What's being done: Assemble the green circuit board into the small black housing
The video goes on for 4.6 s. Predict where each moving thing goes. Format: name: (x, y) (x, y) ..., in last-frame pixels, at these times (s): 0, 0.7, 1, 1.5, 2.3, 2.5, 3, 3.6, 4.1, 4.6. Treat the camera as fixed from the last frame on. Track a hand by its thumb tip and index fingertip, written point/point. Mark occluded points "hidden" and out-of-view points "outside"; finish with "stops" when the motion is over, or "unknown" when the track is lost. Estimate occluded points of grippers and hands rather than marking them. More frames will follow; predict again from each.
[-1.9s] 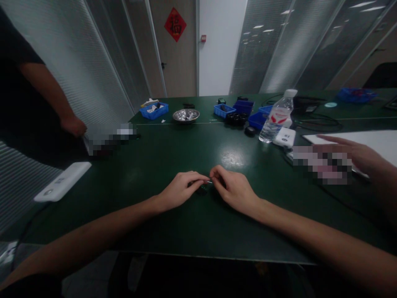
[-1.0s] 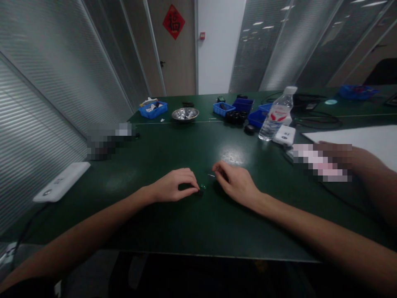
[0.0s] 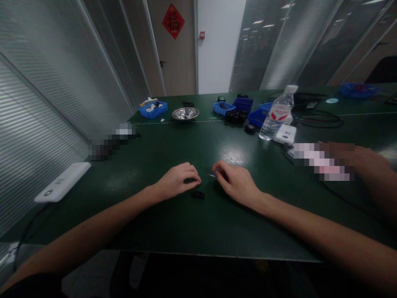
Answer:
small black housing: (198, 195) (196, 194) (197, 189) (140, 152) (126, 152) stops
small metal-tipped screwdriver: (213, 175) (214, 175) (214, 176) (219, 167) (221, 166) (220, 166) (220, 166) (220, 166) (220, 167) (218, 168)
left hand: (199, 185)/(202, 184) (201, 202)/(202, 196) (199, 194)/(204, 189) (145, 154)/(145, 152) (128, 153)/(127, 151) stops
right hand: (218, 173)/(215, 171) (218, 173)/(215, 171) (218, 173)/(215, 171) (221, 168)/(218, 166) (225, 164)/(222, 164) (225, 164)/(223, 165) (225, 165)/(222, 165) (224, 165)/(222, 165) stops

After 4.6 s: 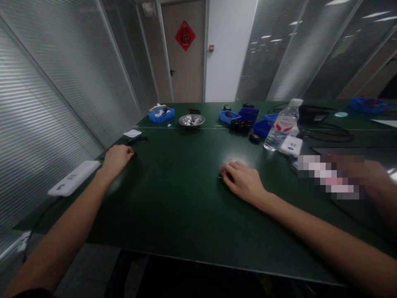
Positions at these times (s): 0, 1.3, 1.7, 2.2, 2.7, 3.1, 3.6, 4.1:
small black housing: (134, 154) hidden hidden (182, 170) (203, 182) stops
small metal-tipped screwdriver: (221, 175) (219, 176) (220, 177) (218, 179) (214, 183) stops
left hand: (134, 154)/(134, 154) (137, 152)/(133, 154) (137, 151)/(133, 154) (182, 172)/(182, 171) (208, 189)/(211, 182) stops
right hand: (225, 174)/(223, 173) (222, 177)/(220, 177) (224, 177)/(223, 177) (220, 179)/(222, 180) (217, 184)/(217, 185) (217, 186)/(216, 184) (220, 187)/(219, 186) (220, 185)/(219, 184)

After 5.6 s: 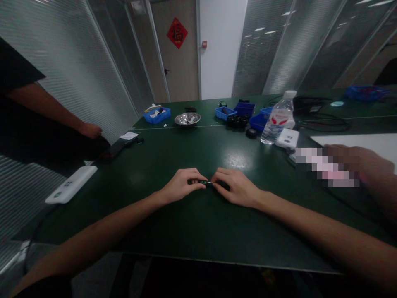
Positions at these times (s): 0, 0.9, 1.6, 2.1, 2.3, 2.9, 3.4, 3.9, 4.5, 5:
green circuit board: (205, 182) (207, 179) (203, 178) (200, 177) (199, 177) (199, 177) (199, 177) (198, 177) (204, 179) hidden
small metal-tipped screwdriver: (211, 183) (210, 179) (211, 182) (212, 179) (212, 178) (212, 175) stops
left hand: (206, 187)/(210, 183) (205, 184)/(210, 178) (206, 184)/(213, 181) (200, 178)/(205, 171) (193, 171)/(199, 162) (191, 171)/(193, 162) (192, 172)/(193, 162) (196, 178)/(203, 176) (202, 182)/(210, 179) (203, 187)/(210, 183)
right hand: (216, 186)/(214, 186) (213, 183)/(214, 186) (213, 184)/(213, 185) (216, 181)/(215, 182) (216, 181)/(215, 182) (217, 179)/(213, 176) stops

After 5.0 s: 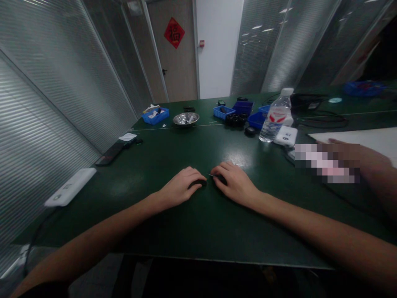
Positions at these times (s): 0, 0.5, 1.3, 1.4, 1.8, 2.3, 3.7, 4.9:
small black housing: (201, 184) (131, 160) (124, 161) (124, 161) (124, 161) (125, 161) (123, 161) (199, 182)
left hand: (202, 186)/(209, 183) (132, 163)/(135, 159) (123, 162)/(124, 158) (122, 162)/(123, 158) (122, 162)/(123, 159) (122, 161)/(126, 160) (122, 163)/(122, 162) (203, 186)/(205, 182)

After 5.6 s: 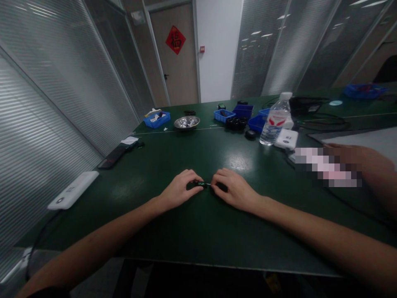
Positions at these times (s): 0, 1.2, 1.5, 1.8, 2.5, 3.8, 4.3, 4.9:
small black housing: (199, 185) (204, 188) (204, 189) (204, 191) (204, 193) (204, 193) (204, 193) (194, 184)
left hand: (202, 188)/(204, 185) (203, 190)/(209, 186) (203, 191)/(210, 185) (205, 191)/(211, 189) (194, 181)/(202, 176) (191, 178)/(195, 168) (201, 187)/(203, 184) (193, 186)/(198, 183)

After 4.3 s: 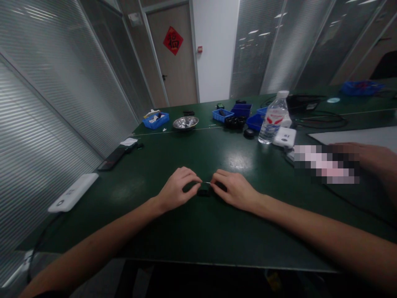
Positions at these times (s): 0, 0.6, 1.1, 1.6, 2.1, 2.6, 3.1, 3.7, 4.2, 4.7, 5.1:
small black housing: (203, 193) (193, 184) (130, 164) (126, 164) (125, 164) (126, 164) (125, 164) (125, 164) (126, 164) (126, 164) (197, 183)
left hand: (199, 187)/(202, 183) (192, 186)/(197, 182) (131, 166)/(131, 164) (125, 164)/(126, 162) (125, 164)/(127, 162) (125, 164)/(128, 162) (125, 164)/(128, 162) (125, 165)/(127, 163) (125, 164)/(126, 164) (126, 164)/(127, 164) (192, 188)/(200, 183)

